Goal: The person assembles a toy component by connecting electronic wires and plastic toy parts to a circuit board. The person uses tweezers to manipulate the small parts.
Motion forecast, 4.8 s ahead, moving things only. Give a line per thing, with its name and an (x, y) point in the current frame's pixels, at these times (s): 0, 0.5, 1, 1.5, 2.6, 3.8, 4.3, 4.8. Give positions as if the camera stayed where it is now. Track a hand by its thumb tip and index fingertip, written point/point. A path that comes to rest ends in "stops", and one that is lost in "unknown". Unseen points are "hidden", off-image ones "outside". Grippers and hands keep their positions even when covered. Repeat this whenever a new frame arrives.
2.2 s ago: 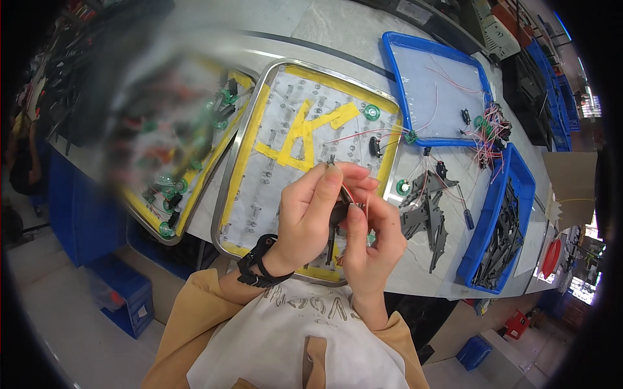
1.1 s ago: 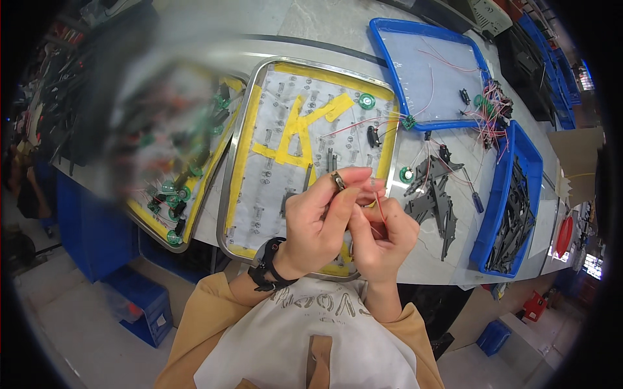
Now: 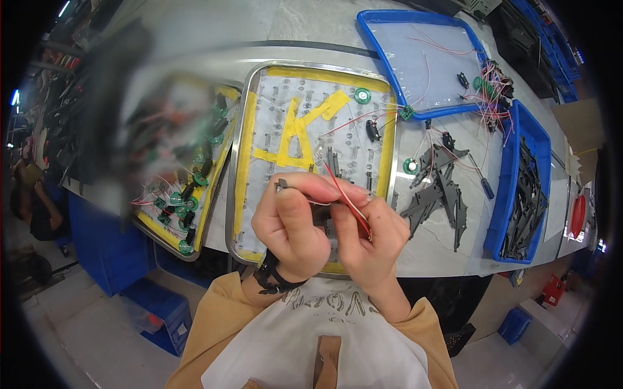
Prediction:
gray plastic bar with square tab: (316, 202) (328, 189) (332, 202) (325, 232) (306, 157) (325, 200) (318, 194) (318, 186)
green circuit board with red and white wires: (347, 202) (340, 225) (340, 247) (346, 231) (356, 198) (363, 213) (345, 226) (342, 222)
left hand: (274, 193)/(321, 190) (291, 176)/(333, 166) (287, 209)/(334, 181) (274, 269)/(321, 207) (312, 159)/(332, 128) (352, 214)/(371, 201) (346, 191)/(358, 180) (341, 187)/(356, 184)
right hand: (333, 203)/(348, 209) (339, 198)/(356, 200) (345, 208)/(364, 220) (342, 216)/(355, 226) (376, 202)/(400, 167) (409, 223)/(429, 210) (408, 206)/(413, 200) (397, 204)/(405, 195)

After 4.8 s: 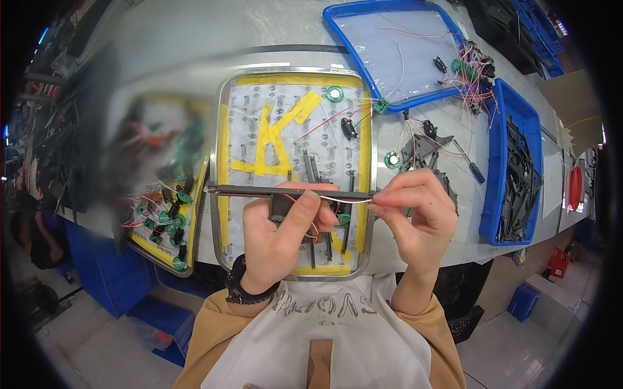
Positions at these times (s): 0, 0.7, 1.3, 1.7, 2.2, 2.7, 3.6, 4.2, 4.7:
gray plastic bar with square tab: (289, 195) (291, 198) (293, 215) (295, 211) (297, 205) (298, 195) (303, 217) (300, 212) (306, 202)
green circuit board with red and white wires: (317, 229) (307, 231) (319, 240) (321, 239) (314, 214) (309, 206) (327, 241) (327, 243) (324, 235)
left hand: (311, 195)/(329, 189) (286, 195)/(328, 191) (294, 218)/(333, 200) (304, 210)/(334, 195) (342, 215)/(335, 202) (337, 199)/(333, 198) (329, 214)/(341, 216) (325, 211)/(331, 222) (328, 217)/(341, 208)
right hand: (376, 204)/(382, 195) (364, 218)/(382, 210) (371, 212)/(387, 194) (372, 213)/(379, 191) (370, 212)/(386, 192) (366, 212)/(383, 199) (358, 223)/(376, 223) (357, 223)/(376, 225) (348, 210)/(347, 198)

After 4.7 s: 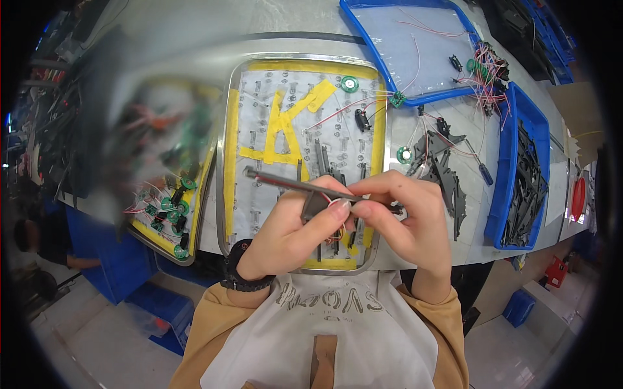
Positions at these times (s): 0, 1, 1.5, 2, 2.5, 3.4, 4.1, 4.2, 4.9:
gray plastic bar with square tab: (319, 194) (366, 184) (328, 206) (371, 236) (375, 226) (360, 213) (358, 248) (359, 246) (342, 194)
green circuit board with red and white wires: (336, 230) (370, 202) (331, 228) (368, 253) (373, 245) (349, 208) (337, 264) (335, 258) (317, 215)
gray angular plastic cover: (443, 177) (443, 177) (447, 183) (445, 226) (418, 234) (380, 211) (373, 237) (376, 245) (351, 188)
left hand: (341, 211)/(354, 202) (366, 217)/(362, 202) (327, 248)/(322, 232) (357, 268)/(336, 262) (362, 261)/(351, 257) (368, 257)/(347, 255) (367, 265)/(352, 249) (364, 262)/(349, 248) (351, 204)/(348, 174)
right hand: (362, 204)/(362, 192) (403, 185)/(395, 184) (448, 186)/(462, 169) (431, 267)/(438, 253) (406, 258)/(436, 218) (376, 241)/(389, 181) (374, 274)/(353, 192) (391, 271)/(368, 198) (379, 227)/(375, 220)

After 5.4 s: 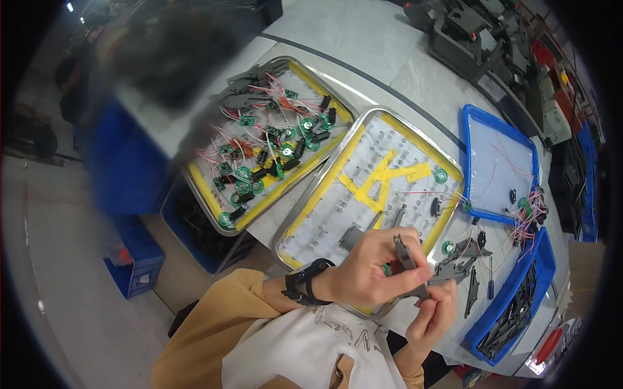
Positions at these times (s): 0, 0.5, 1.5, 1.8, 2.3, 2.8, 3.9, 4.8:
gray plastic bar with square tab: (405, 270) (374, 263) hidden hidden hidden hidden hidden hidden
green circuit board with red and white wires: (386, 269) (350, 272) hidden hidden hidden hidden hidden hidden
gray angular plastic cover: (411, 269) (382, 259) hidden hidden hidden hidden hidden hidden
gray plastic bar with square tab: (353, 237) (353, 237) (353, 237) (352, 250) (350, 253) (339, 241) (394, 250) (383, 272)
green circuit board with red and white wires: (466, 206) (466, 206) (466, 206) (466, 206) (469, 259) (459, 275) (427, 263) (407, 272)
left hand: (423, 279)/(423, 272) (348, 250)/(361, 217) (251, 151)/(242, 133) (353, 249)/(354, 234) (346, 264)/(353, 237) (338, 255)/(350, 233) (416, 257)/(414, 257) (404, 286)/(397, 291)
right hand: (427, 296)/(425, 295) (414, 295)/(424, 282) (437, 271)/(443, 259) (468, 237)/(486, 216) (471, 262)/(480, 253) (449, 271)/(458, 263) (421, 264)/(428, 256) (487, 294)/(505, 281)

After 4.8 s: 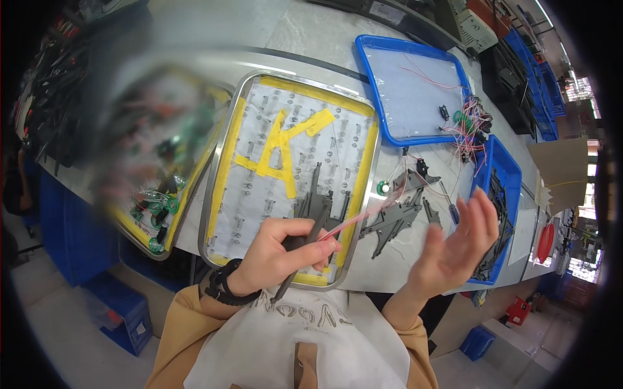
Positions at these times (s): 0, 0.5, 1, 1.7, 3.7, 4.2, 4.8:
gray plastic bar with square tab: (302, 245) (311, 251) (300, 245) (310, 231) (352, 268) (328, 229) (334, 207)
green circuit board with red and white wires: (329, 236) (337, 240) (332, 245) (329, 268) (338, 310) (321, 241) (331, 226)
left hand: (331, 253)/(329, 260) (335, 253)/(333, 255) (325, 250)/(333, 231) (344, 244)/(346, 229) (360, 269)/(367, 241) (345, 235)/(347, 222) (320, 181)/(335, 200)
right hand: (436, 233)/(454, 213) (359, 219)/(354, 212) (385, 233)/(383, 216) (351, 245)/(357, 233) (351, 264)/(357, 258) (338, 247)/(345, 243) (328, 225)/(338, 212)

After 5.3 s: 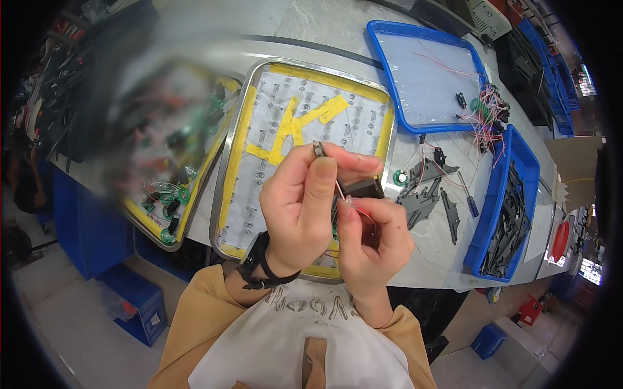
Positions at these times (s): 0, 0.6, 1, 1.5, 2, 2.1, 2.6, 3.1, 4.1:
gray plastic bar with square tab: (349, 188) (348, 189) (341, 186) (341, 192) (343, 200) (342, 198) (340, 193) (343, 202) (350, 216)
green circuit board with red and white wires: (339, 212) (339, 235) (335, 232) (331, 245) (342, 258) (339, 262) (339, 251) (328, 241) (331, 241)
left hand: (323, 161)/(346, 160) (335, 188)/(344, 151) (328, 188)/(335, 154) (324, 174)/(334, 150) (331, 180)/(343, 164) (331, 184)/(340, 164) (338, 205)/(342, 176) (334, 200)/(339, 170) (334, 214)/(330, 186)
right hand: (339, 206)/(353, 200) (346, 205)/(356, 202) (341, 203)/(346, 200) (345, 215)/(349, 198) (353, 225)/(348, 209) (346, 219)/(348, 209) (348, 213)/(351, 206) (345, 218)/(352, 211) (361, 235)/(362, 239)

